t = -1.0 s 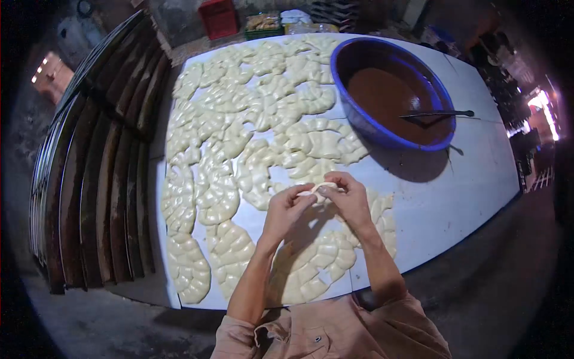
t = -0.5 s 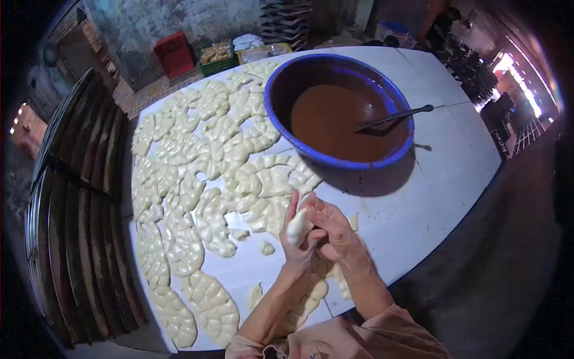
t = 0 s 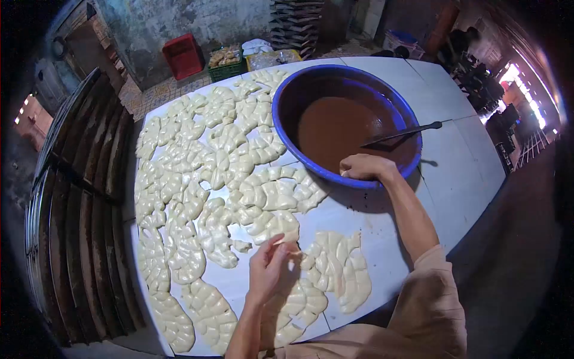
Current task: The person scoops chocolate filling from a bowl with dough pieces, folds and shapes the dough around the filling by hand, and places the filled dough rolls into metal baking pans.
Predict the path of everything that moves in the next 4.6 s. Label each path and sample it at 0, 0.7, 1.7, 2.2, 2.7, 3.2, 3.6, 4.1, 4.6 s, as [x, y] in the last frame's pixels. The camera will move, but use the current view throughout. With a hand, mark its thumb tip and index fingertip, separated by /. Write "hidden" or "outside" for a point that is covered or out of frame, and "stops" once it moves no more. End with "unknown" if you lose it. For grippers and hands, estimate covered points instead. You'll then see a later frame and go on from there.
small filled dough roll: [345, 171] [320, 205] [240, 257] [242, 266] [236, 282] stops
pale dough piece: [267, 262] [267, 262] [267, 262] [267, 262] [267, 262] [267, 238] [321, 241] [261, 253] [262, 260]
left hand: [283, 247]/[283, 237] [295, 226]/[309, 214] [224, 263]/[230, 257] [223, 278]/[231, 272] [201, 285]/[193, 273] [227, 271]/[219, 258] [267, 265]/[262, 259] [263, 265]/[256, 246] [258, 276]/[250, 255]
right hand: [344, 172]/[347, 170] [318, 184]/[314, 187] [239, 277]/[232, 265] [232, 270]/[237, 268] [232, 283]/[233, 271] [270, 231]/[264, 224] [312, 254]/[316, 245] [264, 274]/[264, 254] [263, 269]/[256, 252]

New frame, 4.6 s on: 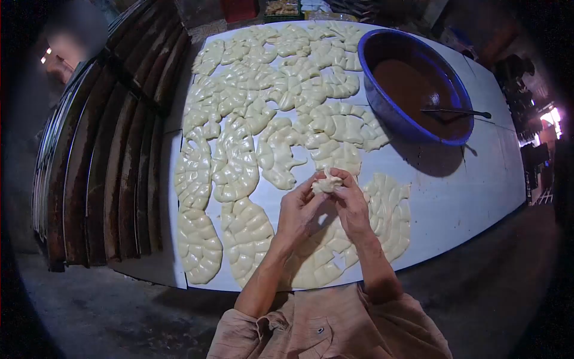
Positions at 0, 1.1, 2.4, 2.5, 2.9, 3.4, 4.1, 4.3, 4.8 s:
pale dough piece: [326, 184] [311, 193] [358, 193] [353, 188] [355, 192] [392, 191] [408, 119] [423, 114] [353, 162]
left hand: [326, 196]/[319, 174] [303, 195]/[305, 190] [307, 173]/[293, 143] [329, 185]/[309, 153] [346, 196]/[338, 177] [408, 179]/[392, 157] [376, 186]/[371, 177] [391, 176]/[386, 167] [338, 164]/[341, 159]
right hand: [337, 187]/[331, 169] [320, 191]/[315, 180] [362, 184]/[354, 185] [363, 185]/[350, 179] [360, 191]/[362, 181] [420, 173]/[416, 171] [409, 119]/[408, 121] [424, 95]/[423, 100] [364, 165]/[362, 151]

